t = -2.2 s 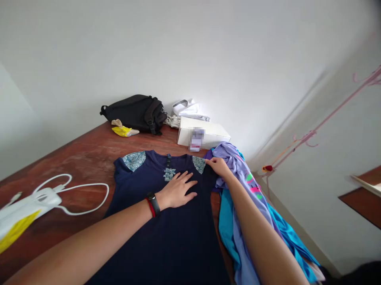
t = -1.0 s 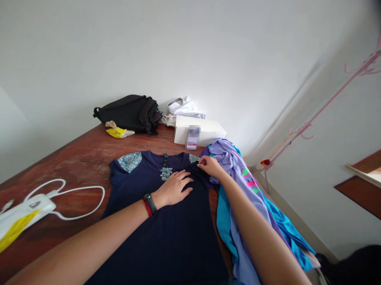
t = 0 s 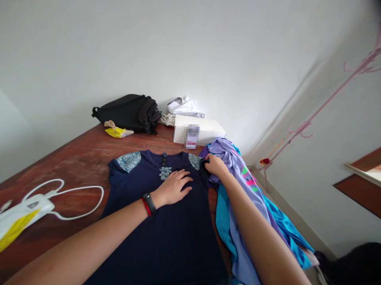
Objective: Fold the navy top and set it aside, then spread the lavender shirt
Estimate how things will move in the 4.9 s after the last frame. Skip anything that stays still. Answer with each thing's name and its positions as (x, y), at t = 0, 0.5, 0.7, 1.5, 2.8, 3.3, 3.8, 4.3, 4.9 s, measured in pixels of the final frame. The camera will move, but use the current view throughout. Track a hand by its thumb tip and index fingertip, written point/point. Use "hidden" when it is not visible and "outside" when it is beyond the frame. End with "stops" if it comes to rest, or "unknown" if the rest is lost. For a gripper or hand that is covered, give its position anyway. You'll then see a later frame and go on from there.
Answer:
left hand: (191, 188)/(193, 181) (191, 188)/(193, 181) (191, 188)/(194, 181) (195, 201)/(202, 186) (186, 167)/(188, 164) (188, 167)/(191, 165) (191, 172)/(195, 175) (199, 182)/(200, 178) (199, 177)/(203, 178)
right hand: (207, 164)/(205, 161) (212, 166)/(209, 163) (215, 166)/(211, 161) (207, 156)/(204, 163) (189, 165)/(191, 152) (200, 153)/(198, 152) (198, 161)/(196, 158) (201, 160)/(201, 157) (194, 165)/(193, 159)

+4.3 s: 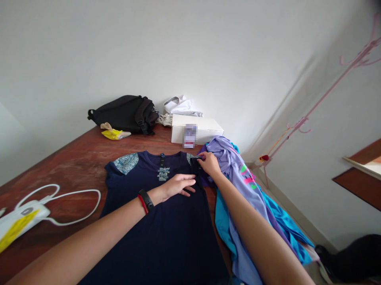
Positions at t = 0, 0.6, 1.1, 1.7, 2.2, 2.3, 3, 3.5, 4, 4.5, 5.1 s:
left hand: (196, 182)/(198, 177) (196, 177)/(201, 178) (194, 182)/(202, 185) (195, 183)/(201, 187) (170, 170)/(174, 174) (150, 163)/(152, 164) (116, 167)/(117, 158) (113, 158)/(107, 148) (122, 171)/(108, 180) (133, 170)/(128, 175) (133, 176)/(144, 157)
right hand: (199, 160)/(199, 156) (192, 165)/(191, 159) (185, 171)/(187, 159) (178, 174)/(180, 161) stops

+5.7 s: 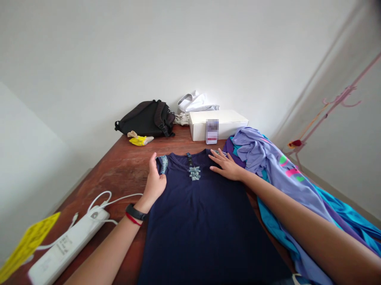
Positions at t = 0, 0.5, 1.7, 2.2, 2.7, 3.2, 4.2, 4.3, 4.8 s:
navy top with patterned shoulders: (199, 215) (201, 217) (198, 220) (198, 220) (197, 220) (197, 220) (194, 220) (194, 221) (196, 224)
left hand: (163, 176)/(155, 153) (164, 178)/(159, 153) (169, 181)/(172, 159) (161, 168)/(168, 165) (170, 184)/(169, 165) unknown
right hand: (211, 168)/(208, 156) (170, 183)/(165, 171) (172, 163)/(168, 164) (171, 167)/(171, 162) (169, 169)/(169, 167) (165, 183)/(167, 169) (248, 258)/(253, 264) outside outside/(278, 282)

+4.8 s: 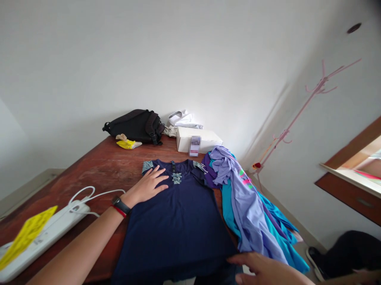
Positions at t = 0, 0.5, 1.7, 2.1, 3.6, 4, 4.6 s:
navy top with patterned shoulders: (174, 218) (167, 223) (163, 226) (165, 229) hidden (187, 229) (179, 206)
left hand: (167, 187)/(169, 177) (184, 201)/(183, 206) (182, 210)/(185, 182) (186, 212)/(190, 192) unknown
right hand: (240, 282)/(229, 261) (211, 200)/(200, 198) (177, 202)/(176, 196) (189, 191)/(189, 191) unknown

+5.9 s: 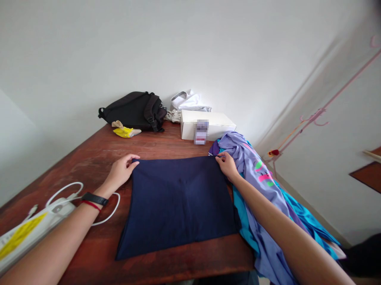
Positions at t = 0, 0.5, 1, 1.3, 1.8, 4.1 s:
navy top with patterned shoulders: (180, 203) (180, 203) (179, 201) (179, 204) (179, 204) (176, 229)
left hand: (139, 162)/(139, 159) (142, 170)/(137, 159) (125, 252)/(123, 231) (125, 258)/(123, 228) (120, 266)/(123, 256) unknown
right hand: (215, 157)/(217, 157) (214, 164)/(216, 160) (236, 217)/(229, 200) (240, 228)/(232, 202) (241, 231)/(238, 229) (260, 280)/(248, 277)

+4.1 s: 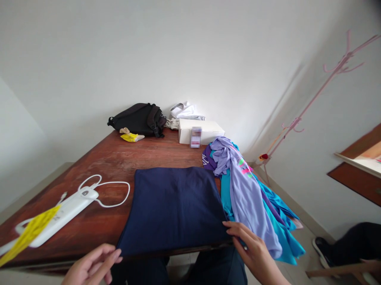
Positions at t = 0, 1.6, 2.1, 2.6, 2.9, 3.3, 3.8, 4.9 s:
navy top with patterned shoulders: (176, 209) (174, 211) (177, 215) (177, 214) (177, 214) (173, 214) (157, 207) (148, 206)
right hand: (234, 237)/(227, 236) (230, 229)/(222, 229) (232, 240)/(224, 240) (230, 237)/(225, 238) (230, 237)/(225, 238) (227, 237)/(221, 237) (172, 249)/(163, 249) (116, 276)/(112, 248)

